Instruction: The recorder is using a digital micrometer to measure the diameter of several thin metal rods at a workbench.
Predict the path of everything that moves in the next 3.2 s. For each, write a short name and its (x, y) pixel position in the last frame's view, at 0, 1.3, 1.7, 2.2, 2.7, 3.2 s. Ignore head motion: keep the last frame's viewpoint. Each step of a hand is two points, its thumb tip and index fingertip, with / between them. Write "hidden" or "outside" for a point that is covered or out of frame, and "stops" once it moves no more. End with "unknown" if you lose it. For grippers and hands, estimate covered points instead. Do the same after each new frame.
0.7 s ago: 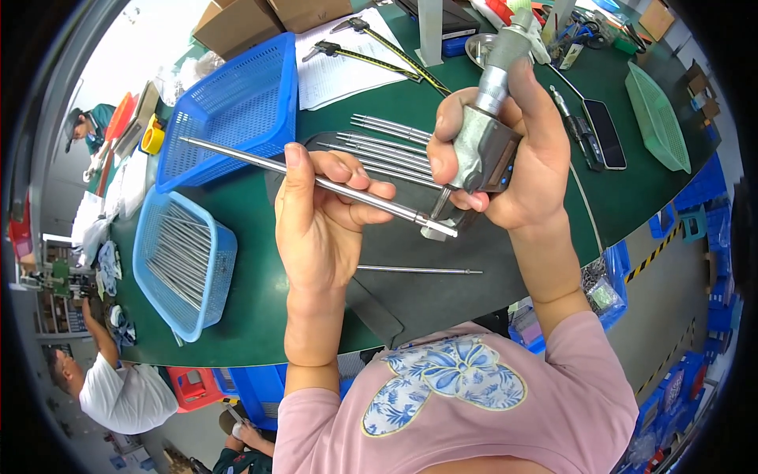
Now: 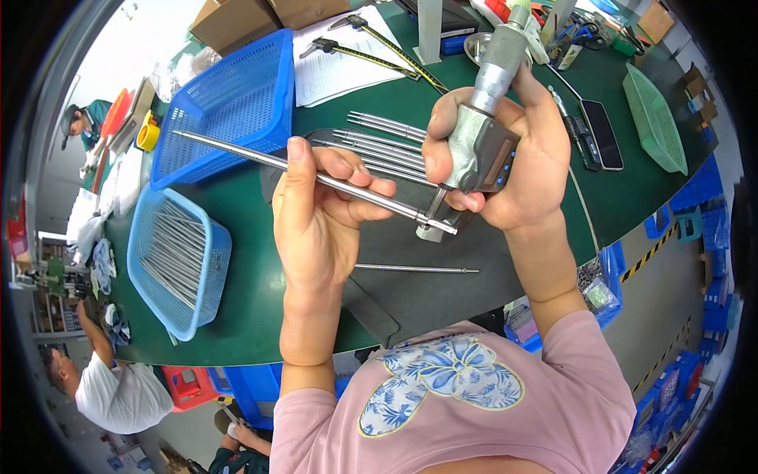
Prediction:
left hand: (280, 148)/(339, 170) (281, 147)/(332, 170) (275, 150)/(327, 171) (274, 150)/(327, 171) (277, 149)/(329, 172) (269, 152)/(323, 176)
right hand: (532, 63)/(432, 121) (517, 64)/(422, 127) (513, 64)/(427, 129) (510, 70)/(424, 118) stops

